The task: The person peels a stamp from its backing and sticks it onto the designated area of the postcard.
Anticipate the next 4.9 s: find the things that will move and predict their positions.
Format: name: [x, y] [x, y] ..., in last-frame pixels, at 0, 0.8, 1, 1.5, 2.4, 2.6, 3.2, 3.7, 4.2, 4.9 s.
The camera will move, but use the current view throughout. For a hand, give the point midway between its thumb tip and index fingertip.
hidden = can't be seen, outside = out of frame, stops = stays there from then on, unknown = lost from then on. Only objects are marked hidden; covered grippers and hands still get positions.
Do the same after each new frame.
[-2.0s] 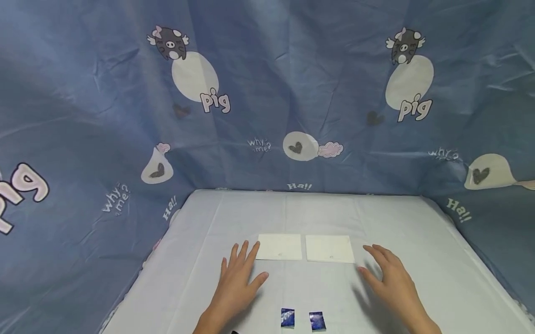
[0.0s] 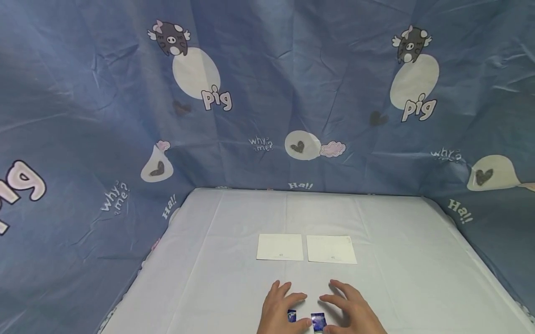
blue postage stamp: [318, 322] [319, 323] [320, 323] [320, 321] [317, 299] [315, 289] [311, 267] stops
left hand: [304, 309] [309, 322] [309, 322] [310, 320] [308, 296] [306, 286] [302, 264] [301, 263] [299, 264] [306, 264]
right hand: [314, 314] [314, 323] [316, 324] [318, 322] [316, 297] [312, 286] [310, 265] stops

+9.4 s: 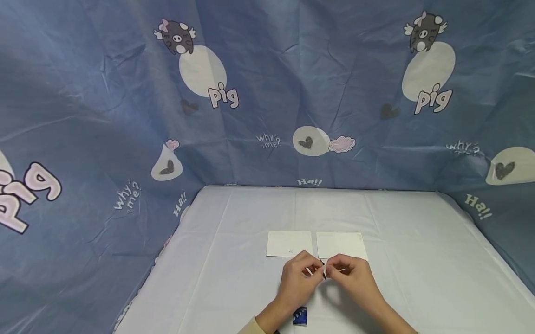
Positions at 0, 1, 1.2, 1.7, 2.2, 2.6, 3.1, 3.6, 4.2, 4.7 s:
blue postage stamp: [324, 269] [322, 268] [322, 269] [322, 269] [323, 269] [323, 268] [322, 266] [322, 266] [320, 264] [312, 265]
left hand: [317, 269] [316, 268] [316, 269] [316, 268] [317, 269] [317, 268] [316, 268] [314, 265] [311, 262] [304, 262]
right hand: [321, 269] [318, 266] [318, 267] [320, 266] [320, 267] [322, 266] [324, 265] [326, 263] [330, 259] [333, 259]

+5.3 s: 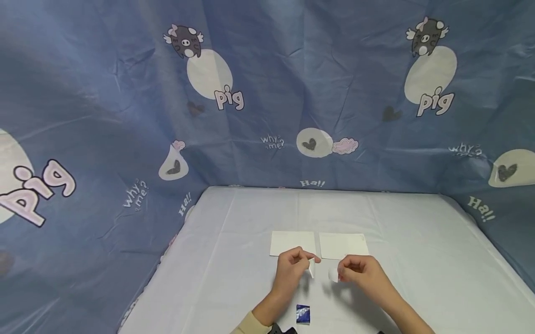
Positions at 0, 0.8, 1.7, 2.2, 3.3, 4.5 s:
blue postage stamp: [312, 268] [312, 263] [317, 260] [321, 258] [329, 249] [356, 231]
translucent stamp backing: [334, 275] [333, 291] [342, 289] stops
left hand: [302, 263] [306, 258] [312, 258] [315, 257] [312, 244] [316, 229]
right hand: [333, 271] [330, 287] [329, 262] [319, 258] [327, 248] [352, 229]

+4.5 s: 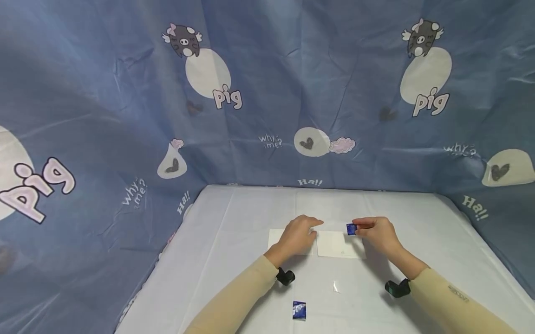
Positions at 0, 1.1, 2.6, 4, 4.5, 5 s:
left hand: [313, 227] [323, 242] unknown
right hand: [348, 227] [352, 236] [348, 237] [347, 245] [352, 249] [355, 252]

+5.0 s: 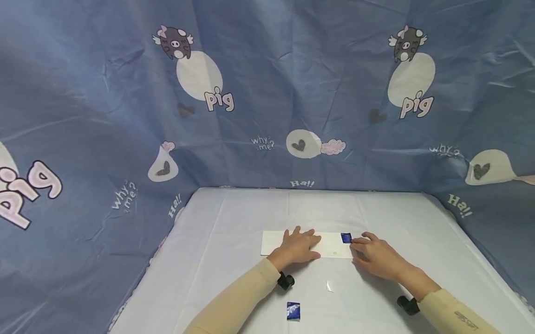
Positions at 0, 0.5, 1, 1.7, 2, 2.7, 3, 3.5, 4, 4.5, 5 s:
blue postage stamp with white pattern: [293, 311] [293, 311] [293, 311] [293, 311] [293, 311] [293, 311] [293, 311] [292, 310] [293, 307] [297, 281] [298, 266]
left hand: [315, 247] [316, 234] [300, 238] [286, 265] [285, 286] [286, 306] [287, 308] [284, 310] [284, 302] [287, 277] [287, 262]
right hand: [348, 252] [348, 240] [333, 246] [314, 267] [304, 281] [291, 305] [291, 310] [292, 309] [292, 305] [294, 280] [297, 265]

